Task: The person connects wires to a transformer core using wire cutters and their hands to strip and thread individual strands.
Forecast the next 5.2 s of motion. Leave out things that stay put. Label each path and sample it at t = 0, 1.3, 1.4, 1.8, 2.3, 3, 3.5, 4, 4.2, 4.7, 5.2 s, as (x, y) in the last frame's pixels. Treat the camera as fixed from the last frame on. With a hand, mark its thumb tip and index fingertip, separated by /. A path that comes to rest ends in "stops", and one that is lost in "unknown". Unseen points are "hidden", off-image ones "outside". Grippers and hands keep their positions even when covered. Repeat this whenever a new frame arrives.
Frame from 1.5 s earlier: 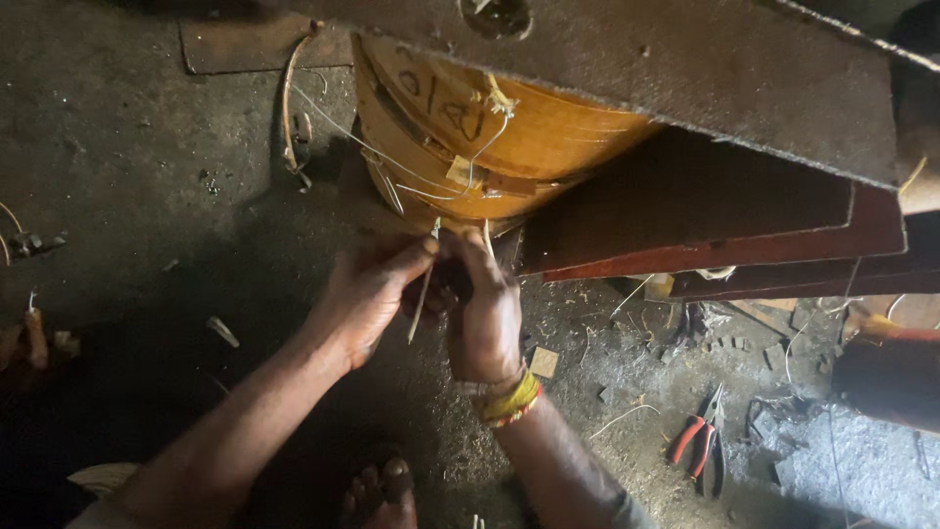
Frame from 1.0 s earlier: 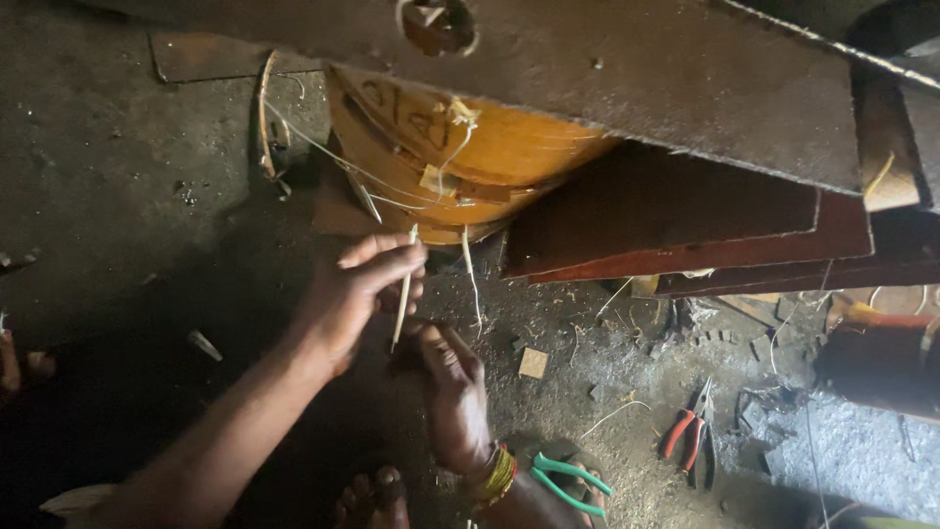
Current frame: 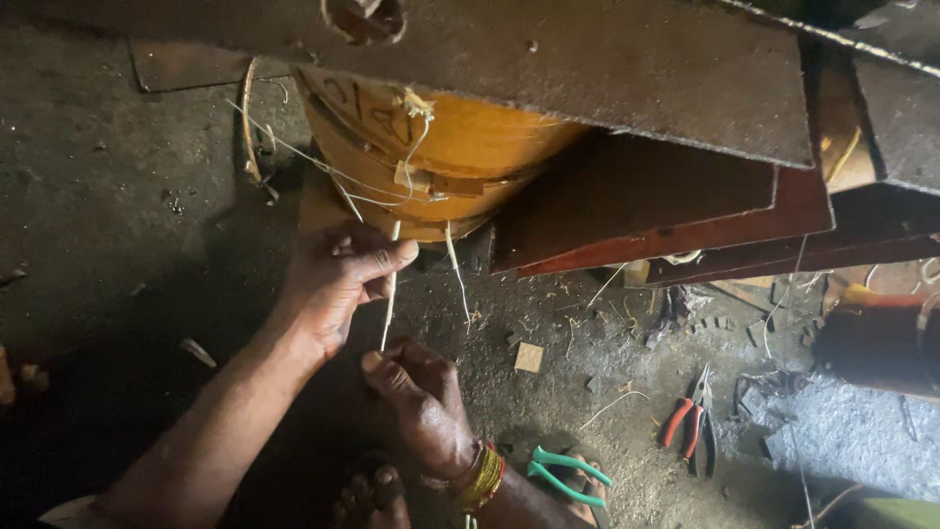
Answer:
short white insulating sleeve: (391, 287) (394, 270) (395, 261) (398, 260) (396, 251) (393, 239) (399, 243) (394, 243) (397, 242) (392, 233) (401, 234)
left hand: (410, 249)/(390, 249) (384, 272)/(407, 270) (392, 264)/(400, 260) (390, 272)/(414, 268) (406, 241)/(423, 251) (385, 245)/(402, 245) (392, 249)/(410, 256) (393, 262)/(407, 253) (401, 266)/(404, 254) (406, 254)/(406, 243) (412, 255)/(409, 248)
right hand: (371, 361)/(367, 370) (351, 408)/(353, 406) (351, 410)/(353, 405) (407, 332)/(389, 336) (393, 319)/(375, 325) (443, 304)/(460, 281) (422, 267)/(429, 269) (431, 260)/(420, 253) (431, 257)/(424, 251) (434, 253)/(427, 249) (445, 274)/(458, 254)

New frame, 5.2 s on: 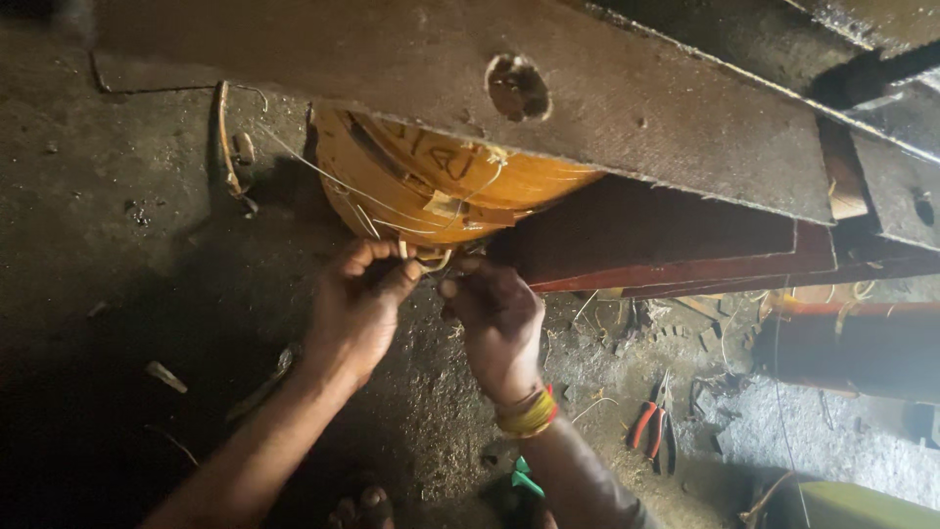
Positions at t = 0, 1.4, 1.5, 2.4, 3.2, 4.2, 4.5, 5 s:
left hand: (414, 270)/(411, 263) (411, 274)/(413, 258) (408, 271)/(411, 255) (409, 254)/(421, 246) (402, 260)/(410, 249) (393, 271)/(402, 251) (400, 258)/(408, 247) (398, 259)/(408, 242)
right hand: (450, 289)/(461, 269) (406, 285)/(434, 266) (415, 287)/(435, 267) (443, 273)/(431, 266) (417, 285)/(424, 275) (439, 317)/(426, 318) (447, 273)/(422, 285) (444, 280)/(415, 282)

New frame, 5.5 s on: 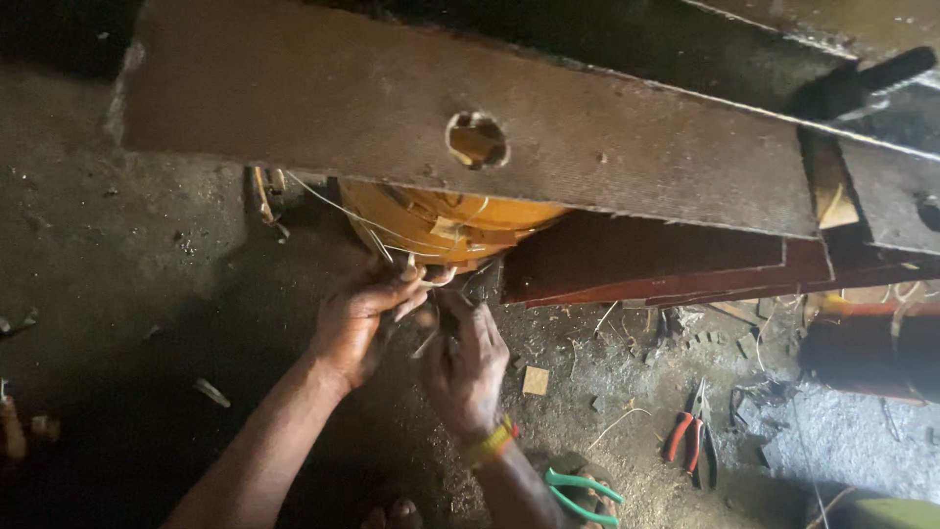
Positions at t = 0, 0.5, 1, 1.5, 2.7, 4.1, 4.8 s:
green-handled wire cutters: (573, 491) (573, 491) (573, 491) (573, 491) (573, 491) (474, 338) (477, 340)
left hand: (407, 280)/(416, 265) (407, 275)/(420, 264) (404, 277)/(421, 265) (409, 285)/(421, 273) (410, 281)/(421, 269) (418, 317)/(419, 301) (420, 323)/(413, 319)
right hand: (449, 313)/(438, 310) (461, 327)/(447, 321) (452, 326)/(428, 328) (429, 326)/(420, 322) (432, 319)/(432, 302) (473, 372)/(482, 341) (470, 360)/(465, 340)

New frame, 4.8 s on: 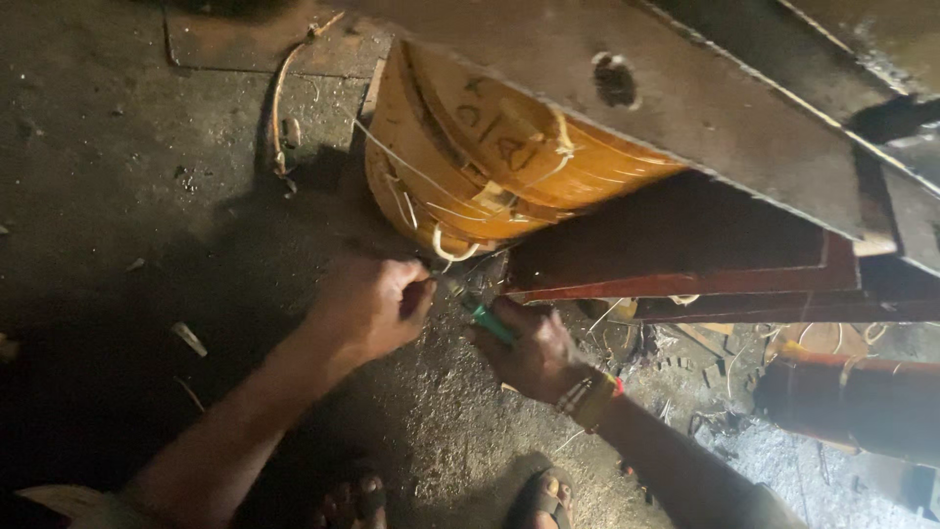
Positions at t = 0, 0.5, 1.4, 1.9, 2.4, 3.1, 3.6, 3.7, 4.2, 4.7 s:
green-handled wire cutters: (486, 319) (537, 470) hidden hidden hidden hidden (549, 479) stops
long silver wire lead: (423, 176) (423, 176) (423, 176) (504, 207) (529, 222) (555, 233) (694, 299) (755, 319) (426, 267) (457, 267)
thin silver wire lead: (457, 213) (457, 213) (454, 219) (461, 305) (490, 317) (491, 312) (511, 270) (507, 301) (492, 305) (492, 305)
short silver wire lead: (410, 210) (410, 210) (410, 210) (410, 210) (410, 210) (410, 210) (410, 210) (410, 210) (381, 218) (356, 226)
left hand: (432, 296)/(424, 293) (451, 281)/(436, 250) (414, 263)/(422, 243) (453, 226)/(443, 247) (504, 222)/(507, 229) (511, 220)/(501, 233) (516, 330)/(488, 335) (510, 363)/(474, 391) (331, 198)/(376, 244) (344, 279)/(338, 300)
right hand: (471, 341)/(467, 321) (508, 460)/(493, 432) (519, 234)/(485, 221) (444, 335)/(429, 326) (466, 360)/(459, 372) (459, 364)/(454, 370) (431, 413)/(412, 389) (434, 412)/(418, 409) (401, 465)/(397, 460) (366, 426)/(372, 427)

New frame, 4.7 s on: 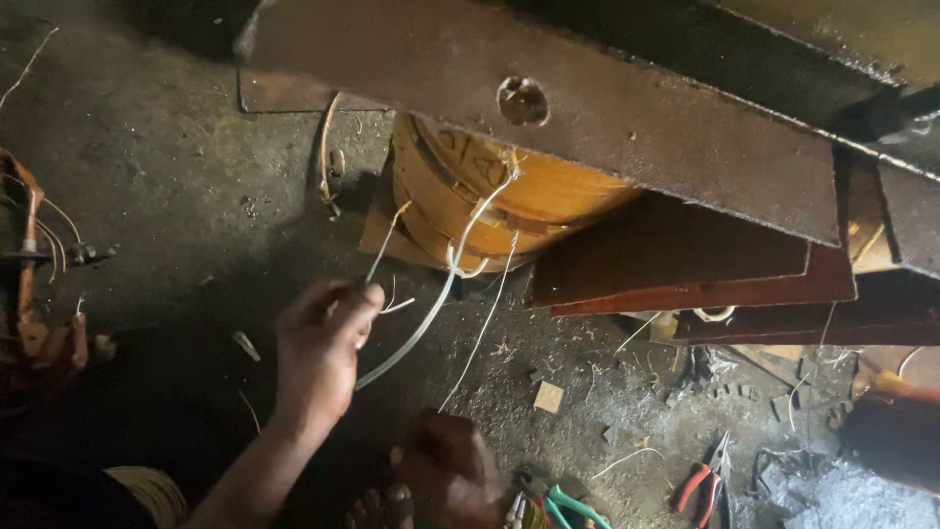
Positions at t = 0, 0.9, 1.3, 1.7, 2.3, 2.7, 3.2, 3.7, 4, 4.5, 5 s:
green-handled wire cutters: (567, 508) (567, 508) (567, 508) (567, 508) (565, 472) (620, 497) (605, 488) (615, 428) (601, 515) (596, 518) (590, 518)
short silver wire lead: (382, 253) (423, 266) (425, 271) (443, 330) stops
long white sleeving strands: hidden hidden hidden outside outside outside outside outside (534, 524) (545, 528) outside
left hand: (374, 301)/(370, 320) (409, 219)/(406, 236) (412, 209)/(415, 218) (371, 289)/(388, 318) outside outside outside (549, 480)/(552, 485) (545, 464)/(548, 465) (556, 466)/(553, 471) (562, 471)/(563, 471)
right hand: (401, 443)/(408, 445) (440, 302)/(432, 322) (440, 329)/(432, 327) outside (571, 517)/(573, 458) (583, 518)/(574, 499) (563, 504)/(554, 504) (586, 435)/(578, 442) outside/(586, 503) outside/(577, 525) outside/(571, 519)

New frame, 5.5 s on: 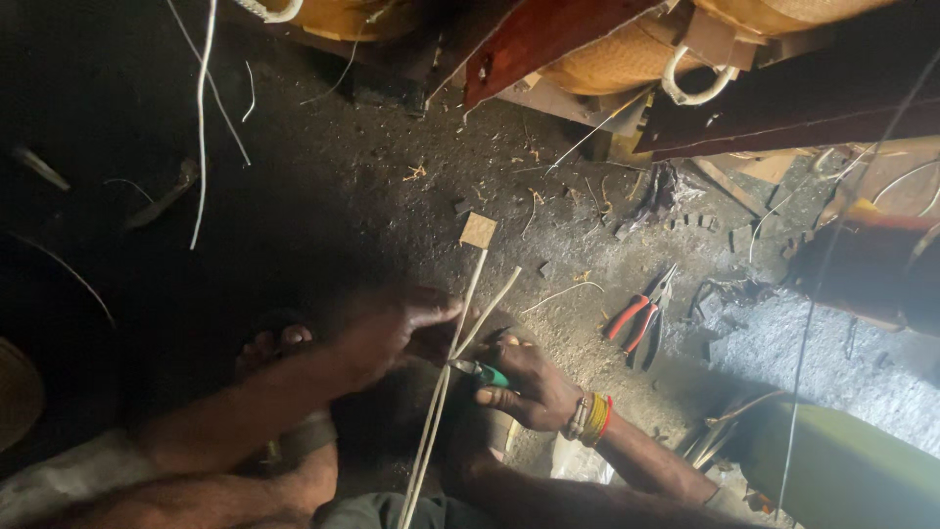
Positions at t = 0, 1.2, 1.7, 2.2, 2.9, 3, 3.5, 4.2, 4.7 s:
green-handled wire cutters: (489, 375) (494, 389) (497, 418) (498, 416) (476, 376) stops
thin silver wire lead: (267, 63) (267, 63) (267, 63) (267, 63) (267, 63) (267, 63) (307, 95) (341, 91) (338, 75)
long white sleeving strands: (439, 394) (440, 437) (439, 479) (439, 485) (389, 448) stops
pair of short white sleeve pieces: hidden (504, 321) (528, 361) (507, 334) (358, 272) (286, 286) (167, 273) (245, 328) (232, 360)
left hand: (449, 305)/(463, 321) (452, 400)/(487, 364) (444, 439)/(498, 406) (445, 436)/(504, 379) (348, 274)/(368, 257) (268, 261)/(291, 237) (179, 151)/(213, 131) (275, 275)/(290, 259) (277, 260)/(302, 275)
right hand: (483, 404)/(473, 364) (485, 411)/(476, 367) (477, 457)/(470, 408) (485, 446)/(486, 425) (568, 378)/(556, 319) (555, 341)/(547, 299) (342, 51)/(328, 26) (320, 182)/(316, 162) (320, 183)/(306, 149)

